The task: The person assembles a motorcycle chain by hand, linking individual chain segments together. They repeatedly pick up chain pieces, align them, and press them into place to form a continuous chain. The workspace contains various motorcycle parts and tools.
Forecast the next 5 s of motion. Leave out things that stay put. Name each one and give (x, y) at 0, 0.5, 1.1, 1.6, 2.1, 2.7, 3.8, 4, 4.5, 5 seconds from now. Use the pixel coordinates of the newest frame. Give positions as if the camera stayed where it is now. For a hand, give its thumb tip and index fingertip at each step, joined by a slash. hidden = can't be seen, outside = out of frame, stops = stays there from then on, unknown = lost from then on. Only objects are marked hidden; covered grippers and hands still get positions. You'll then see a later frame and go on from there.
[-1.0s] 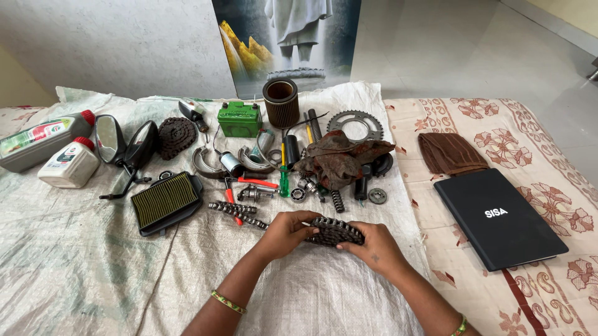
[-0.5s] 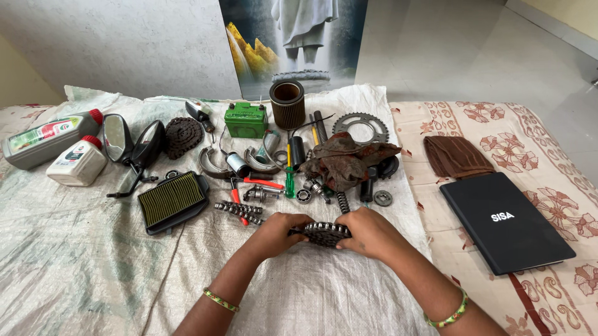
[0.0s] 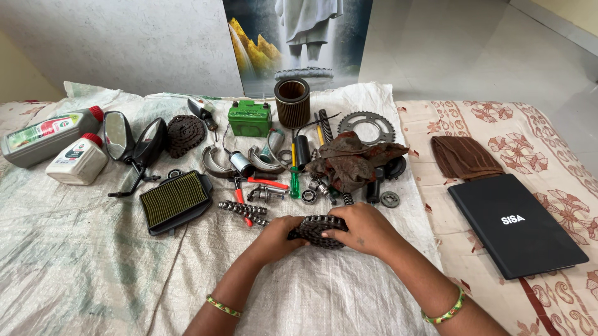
dark metal motorcycle chain: (320, 231) (307, 227) (299, 224) (316, 230) (328, 236) (332, 229) (363, 236) (358, 231) (351, 239) (349, 242)
left hand: (307, 245)/(306, 229) (297, 243)/(299, 219) (283, 221)/(287, 211) (297, 239)/(297, 237) (316, 247)/(307, 231) (315, 245)/(305, 232) (355, 261)/(341, 212) (354, 260)/(342, 212) (343, 271)/(332, 223) (344, 278)/(313, 240)
right hand: (325, 236)/(333, 226) (313, 236)/(320, 221) (305, 242)/(312, 224) (332, 239)/(328, 226) (339, 240)/(341, 226) (338, 238)/(340, 216) (380, 214)/(396, 223) (363, 213)/(370, 194) (356, 251)/(353, 216) (354, 254)/(351, 215)

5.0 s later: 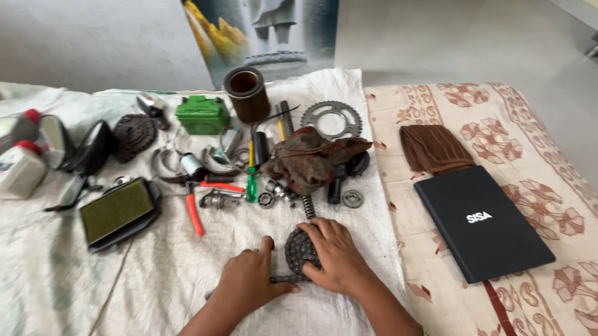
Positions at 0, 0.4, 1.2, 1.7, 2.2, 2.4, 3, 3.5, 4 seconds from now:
dark metal motorcycle chain: (302, 254) (300, 262) (298, 261) (297, 265) (299, 263) (299, 263) (299, 256) (293, 263) (294, 265)
left hand: (294, 294)/(264, 253) (257, 325)/(247, 286) (238, 293)/(243, 272) (265, 328)/(269, 290) (229, 331)/(250, 318) outside (230, 267)/(224, 249) (171, 315)/(176, 306) (209, 200)/(213, 202)
right hand: (306, 268)/(304, 224) (309, 267)/(301, 229) (291, 290)/(298, 227) (292, 283)/(289, 236) (292, 303)/(290, 237) (290, 307)/(289, 235) (296, 273)/(294, 234) (282, 296)/(282, 236) (291, 301)/(284, 244)

